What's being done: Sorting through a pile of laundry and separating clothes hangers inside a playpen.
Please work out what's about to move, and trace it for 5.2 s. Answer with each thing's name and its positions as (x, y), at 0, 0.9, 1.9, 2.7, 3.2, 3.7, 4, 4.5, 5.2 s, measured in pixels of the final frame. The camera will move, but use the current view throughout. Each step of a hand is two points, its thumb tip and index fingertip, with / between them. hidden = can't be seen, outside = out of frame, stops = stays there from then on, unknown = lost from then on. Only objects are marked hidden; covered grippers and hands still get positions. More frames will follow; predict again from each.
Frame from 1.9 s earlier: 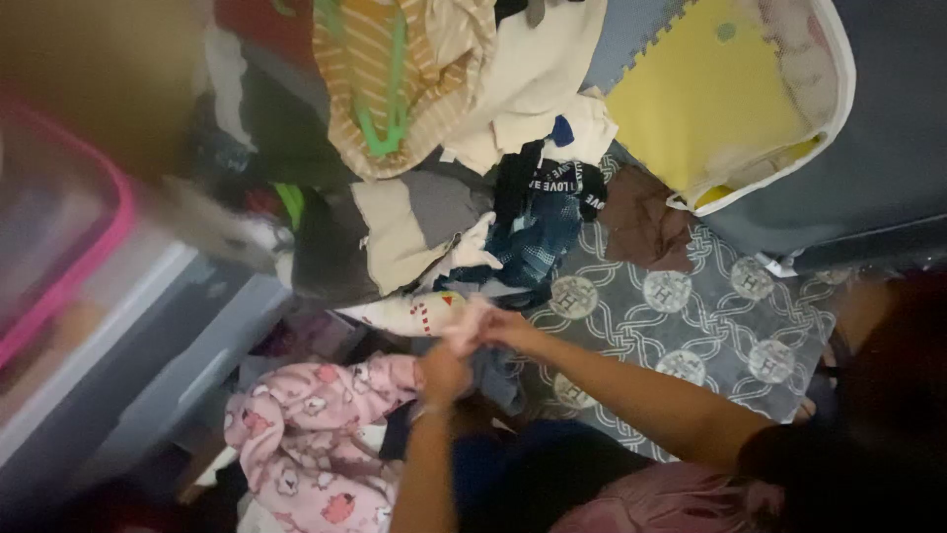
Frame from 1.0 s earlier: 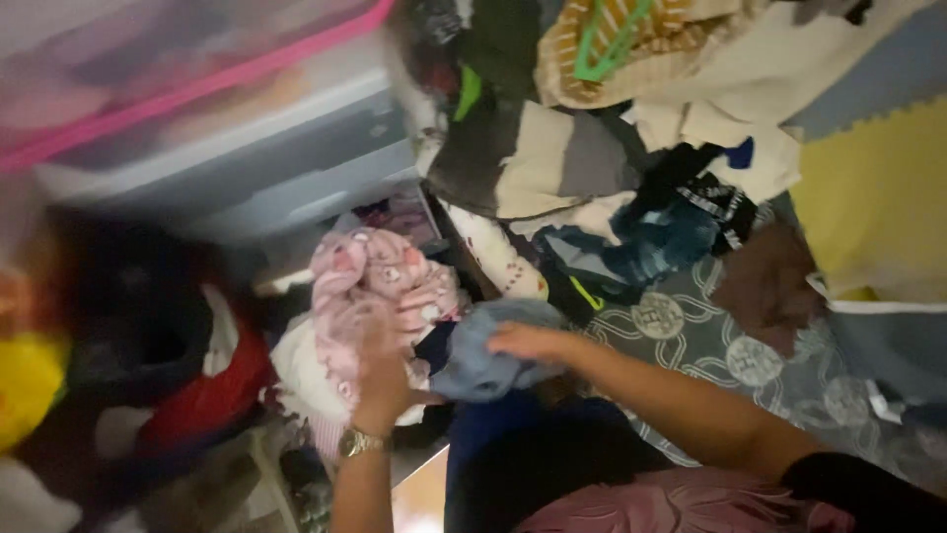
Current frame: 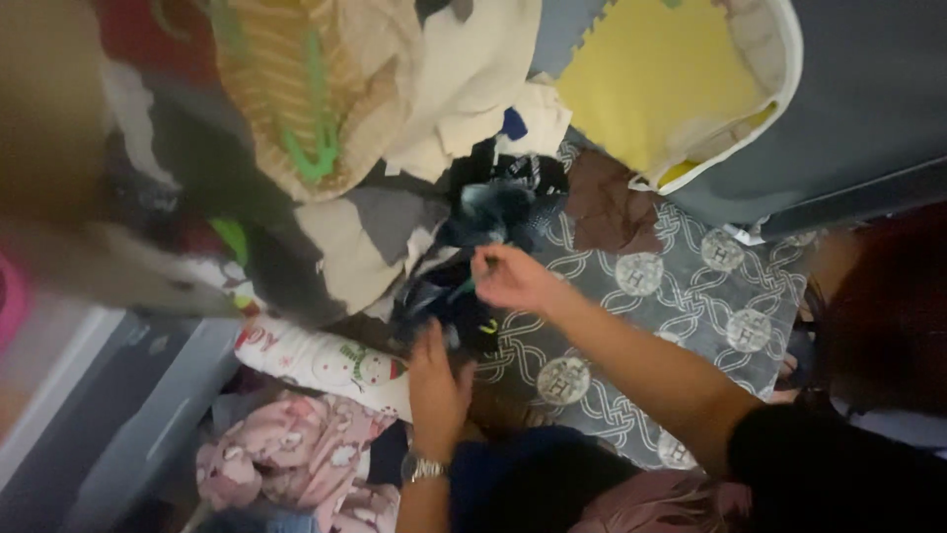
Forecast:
navy patterned shorts with neon drawstring: (466, 274) (509, 281) (477, 309) (463, 350) stops
teal hanger: (476, 275) (528, 229) (433, 242) (597, 158) (686, 27) (706, 15) stops
small brown garment: (610, 204) (610, 204) (610, 204) (610, 204) (610, 204) (610, 204) (642, 235) (451, 265) (417, 278)
mustard striped and cream garment: (311, 89) (311, 89) (311, 89) (311, 89) (311, 89) (311, 89) (311, 89) (311, 89) (387, 116)
bright green hanger: (289, 104) (289, 104) (289, 104) (289, 104) (289, 104) (289, 104) (289, 104) (289, 104) (338, 121)
left hand: (472, 366)/(436, 323) (498, 265)/(513, 253) (506, 178)/(518, 177) (656, 148)/(635, 132) (786, 8)/(782, 2) (477, 418)/(477, 403) (474, 362)/(476, 350) (418, 320)/(434, 278) (357, 238)/(353, 239)
right hand: (485, 250)/(483, 258) (651, 207)/(664, 164) (437, 278)/(438, 257) (643, 219)/(645, 210) (646, 261)/(679, 255) (574, 310)/(566, 308) (572, 277)/(570, 280) (464, 312)/(468, 297) (428, 206)/(453, 153)

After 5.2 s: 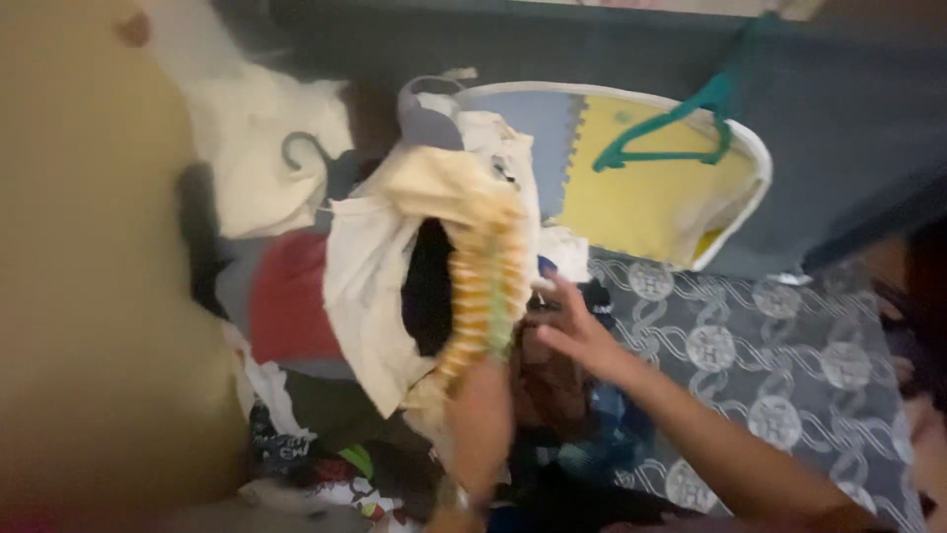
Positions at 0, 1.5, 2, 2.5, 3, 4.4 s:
mustard striped and cream garment: (476, 274) (530, 388) (575, 390) stops
bright green hanger: (497, 311) hidden (938, 181) (709, 56) (680, 102) (680, 102)
off-white shirt: (370, 289) (370, 289) (370, 289) (370, 289) (370, 289) (462, 304)
right hand: (543, 327)/(540, 282) (565, 362)/(545, 345) (908, 426)/(834, 344) (768, 327)/(768, 285) (611, 184)/(616, 167) (577, 205)/(571, 209)

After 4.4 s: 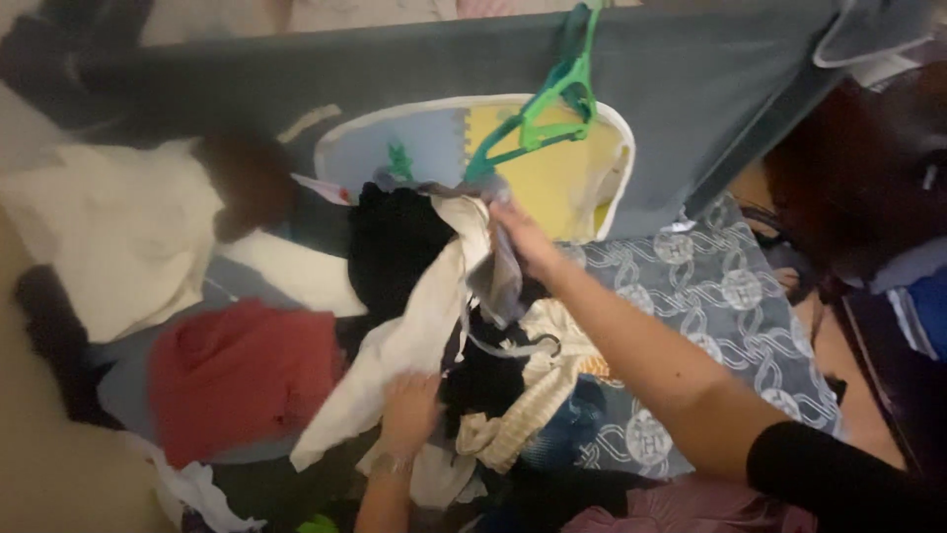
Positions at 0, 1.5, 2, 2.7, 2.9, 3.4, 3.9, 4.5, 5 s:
off-white shirt: (407, 333) (478, 336) (554, 401) stops
black hanger: (511, 343) (489, 377) (490, 360) (651, 167) (606, 68) (575, 129) stops
black garment: (397, 244) (567, 288) (567, 288) (567, 288) (567, 288) (554, 275) (525, 311) (461, 383) (455, 383)
left hand: (441, 402)/(433, 368) (457, 390)/(442, 361) (488, 325)/(470, 307) (633, 200)/(630, 217) (612, 97)/(604, 114) (569, 282)/(541, 258) (535, 395)/(496, 354) (509, 404)/(481, 336) (513, 474)/(503, 424)
right hand: (494, 208)/(489, 211) (569, 340)/(561, 348) (553, 398)/(533, 333) (621, 245)/(629, 210) (619, 222)/(666, 179) (557, 318)/(556, 275) (514, 376)/(498, 345) (543, 408)/(540, 399) (556, 339)/(549, 331)

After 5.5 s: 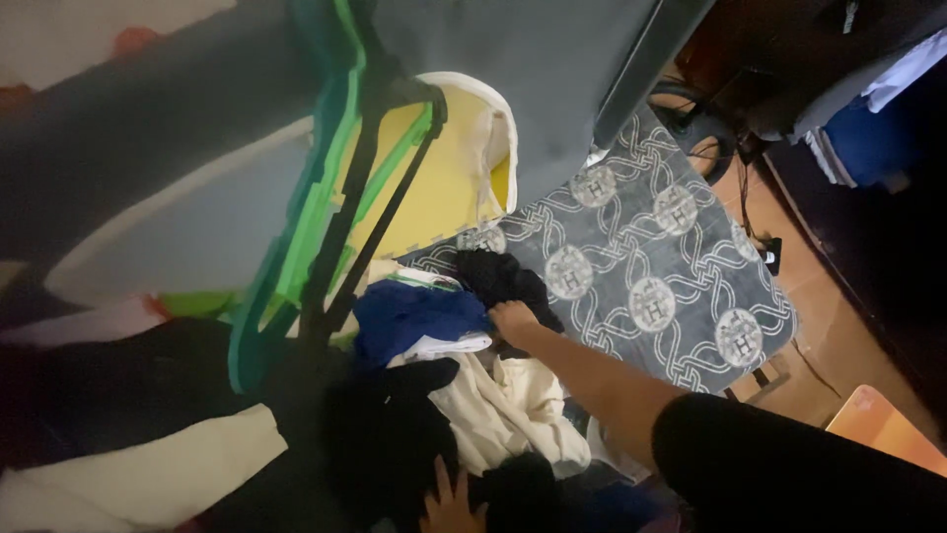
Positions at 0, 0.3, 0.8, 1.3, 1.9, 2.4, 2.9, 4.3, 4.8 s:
royal blue garment: (414, 318) (414, 318) (364, 383) hidden hidden hidden hidden hidden hidden
green hanger with clips: (490, 326) (493, 323) (439, 299) (422, 319) (488, 428) outside (379, 473) outside outside
gray socks: hidden hidden hidden hidden hidden (537, 422) (489, 341) (520, 404) (523, 412)
black socks: (506, 284) (506, 284) (506, 284) (506, 284) (506, 284) (583, 403) hidden hidden hidden
left hand: (486, 512)/(462, 460) (483, 501)/(459, 463) (407, 445)/(386, 414) (444, 497)/(408, 465) (449, 456)/(437, 448) outside outside (484, 470)/(435, 469) (453, 459)/(414, 434)
right hand: (502, 328)/(498, 317) (515, 344)/(503, 313) (418, 418)/(414, 414) (448, 345)/(445, 316) (492, 421)/(481, 408) (535, 362)/(517, 316) (548, 342)/(514, 311) (504, 437)/(529, 422) (515, 411)/(541, 417)

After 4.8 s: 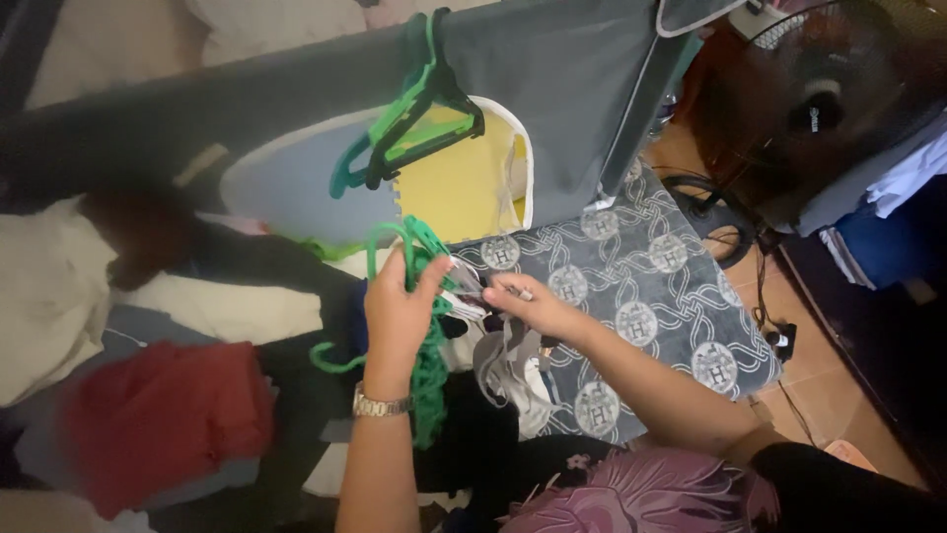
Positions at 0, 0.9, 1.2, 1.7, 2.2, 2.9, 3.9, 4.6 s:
green hanger with clips: (414, 326) (550, 204) (537, 191) (447, 158) (413, 166) (430, 58) (420, 105) (420, 105)
gray socks: (506, 352) (514, 378) stops
black socks: hidden (474, 359) (502, 348) (517, 353) (526, 316) stops
red garment: (166, 419) (166, 419) (166, 419) (166, 419) (166, 419) (166, 419) (191, 419) (444, 350)
blue-gray shorts: (141, 333) (141, 333) (141, 333) (141, 333) (141, 333) (141, 333) (141, 333) (175, 424)
left hand: (440, 255)/(420, 252) (443, 291)/(429, 272) (443, 303)/(447, 315) (475, 302)/(450, 271) (434, 284)/(427, 273) (445, 75)/(441, 85) (242, 418)/(227, 408) (222, 444)/(208, 460)
right hand: (490, 293)/(509, 307) (489, 290)/(477, 295) (513, 262)/(490, 265) (467, 334)/(467, 342) (506, 331)/(492, 311) (505, 273)/(488, 269) (401, 367)/(395, 365) (462, 373)/(468, 327)

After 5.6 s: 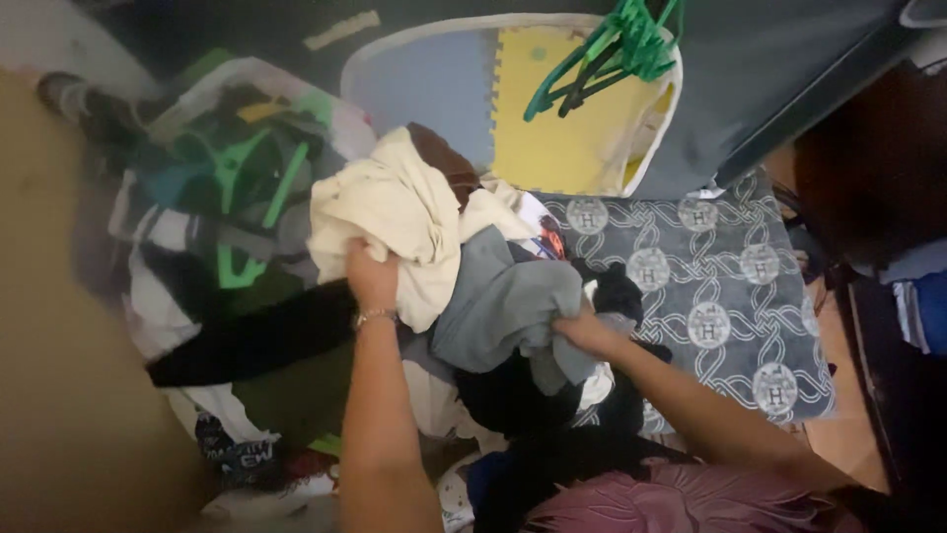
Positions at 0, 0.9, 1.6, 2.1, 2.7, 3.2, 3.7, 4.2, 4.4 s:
blue-gray shorts: (511, 303) (614, 307) stops
cream garment: (392, 222) (526, 299) (581, 362) stops
dark brown garment: (444, 160) (564, 222) stops
dark gray shorts with blue drawstring: hidden (450, 214) (494, 270) (507, 302) (508, 298) (538, 290) stops
light green hanger: hidden (417, 242) (439, 286) (438, 344) (425, 333) (459, 219) (586, 169) (682, 19) (661, 55)
left hand: (407, 249)/(371, 233) (446, 253)/(425, 248) (459, 279)/(433, 264) (452, 315)/(453, 295) (465, 384)/(457, 362) (471, 282)/(486, 269) (598, 159)/(607, 164) (704, 38)/(682, 50) (622, 156)/(606, 142)
right hand: (556, 319)/(563, 297) (529, 366)/(504, 323) (517, 286)/(527, 261) (464, 305)/(438, 249) (476, 212)/(459, 189) (563, 313)/(533, 302) (649, 263)/(705, 208) (586, 303)/(591, 267) (560, 320)/(557, 290)

